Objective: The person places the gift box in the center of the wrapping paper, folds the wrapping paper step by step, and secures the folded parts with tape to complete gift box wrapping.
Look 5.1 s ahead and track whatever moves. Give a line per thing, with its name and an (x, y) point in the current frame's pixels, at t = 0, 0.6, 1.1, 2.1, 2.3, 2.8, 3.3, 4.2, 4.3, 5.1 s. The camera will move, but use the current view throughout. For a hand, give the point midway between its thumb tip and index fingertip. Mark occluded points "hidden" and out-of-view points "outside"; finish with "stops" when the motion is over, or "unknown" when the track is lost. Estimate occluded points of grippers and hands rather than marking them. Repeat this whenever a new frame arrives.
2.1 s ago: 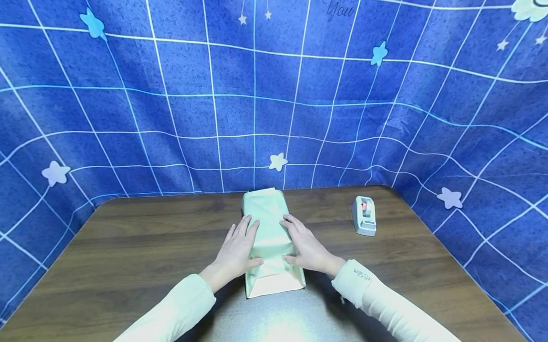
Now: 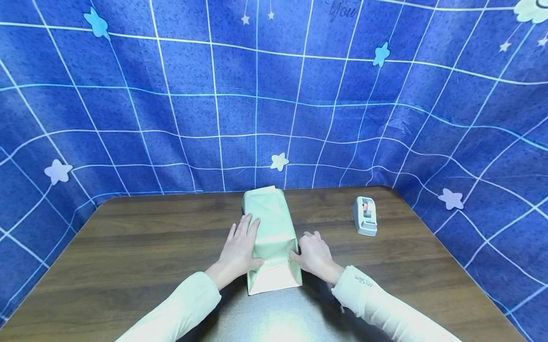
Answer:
right hand: (292, 256) (295, 266) (298, 270) (271, 237) stops

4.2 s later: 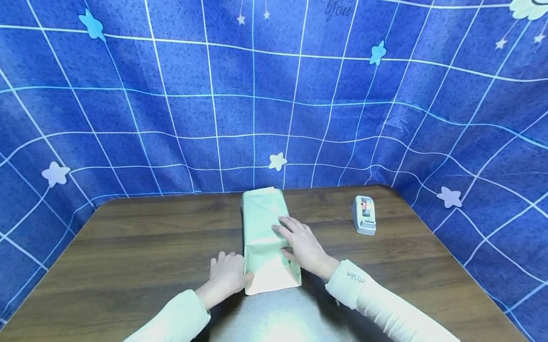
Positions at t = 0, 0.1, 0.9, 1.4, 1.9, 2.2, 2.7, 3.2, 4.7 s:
left hand: (240, 277) (241, 270) (255, 235) unknown
right hand: (271, 239) (271, 239) (271, 238) (272, 237) (283, 234) (283, 236) (281, 239) (277, 238) (272, 241)

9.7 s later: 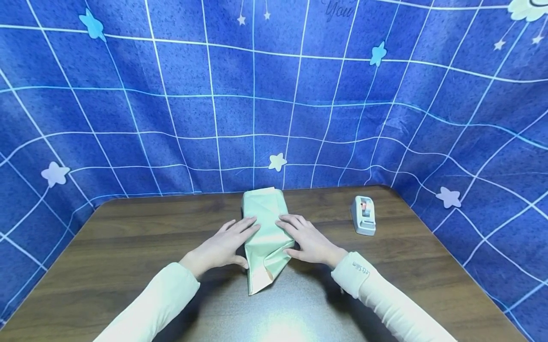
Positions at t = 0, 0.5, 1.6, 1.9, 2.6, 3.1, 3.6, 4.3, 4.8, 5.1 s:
left hand: (247, 246) (250, 242) (251, 241) (250, 241) (249, 253) (245, 265) (245, 269) (248, 260) (246, 270) (250, 265)

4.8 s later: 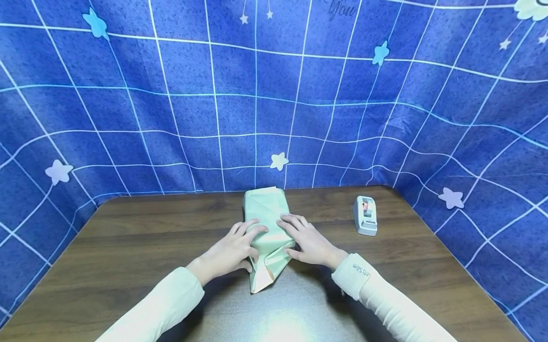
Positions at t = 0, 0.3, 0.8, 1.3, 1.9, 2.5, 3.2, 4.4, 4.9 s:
left hand: (247, 269) (251, 264) (252, 260) (248, 256) (256, 238) (254, 244) (260, 240) stops

